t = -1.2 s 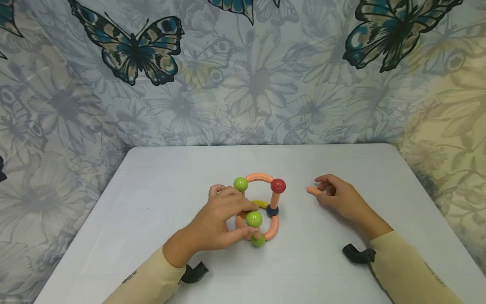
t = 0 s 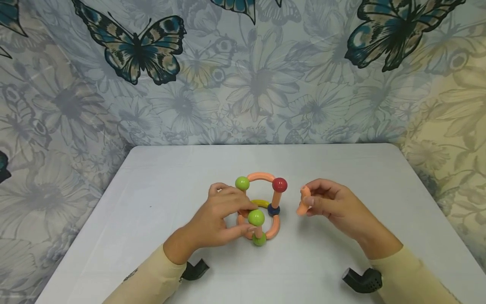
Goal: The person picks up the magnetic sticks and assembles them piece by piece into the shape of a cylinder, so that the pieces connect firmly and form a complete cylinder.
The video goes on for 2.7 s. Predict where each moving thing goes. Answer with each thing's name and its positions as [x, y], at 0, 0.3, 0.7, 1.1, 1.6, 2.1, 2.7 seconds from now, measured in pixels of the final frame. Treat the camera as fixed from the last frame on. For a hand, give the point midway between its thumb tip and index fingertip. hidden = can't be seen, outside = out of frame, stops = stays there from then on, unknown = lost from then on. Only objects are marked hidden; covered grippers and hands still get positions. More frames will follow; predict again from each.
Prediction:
curved peach magnetic stick: [305, 201] [296, 210] [283, 211] [278, 210] [278, 209] stops
left hand: [262, 220] [262, 220] [264, 220] [264, 220] [264, 219] [244, 192] [253, 205]
right hand: [312, 199] [301, 207] [290, 208] [285, 207] [285, 204] stops

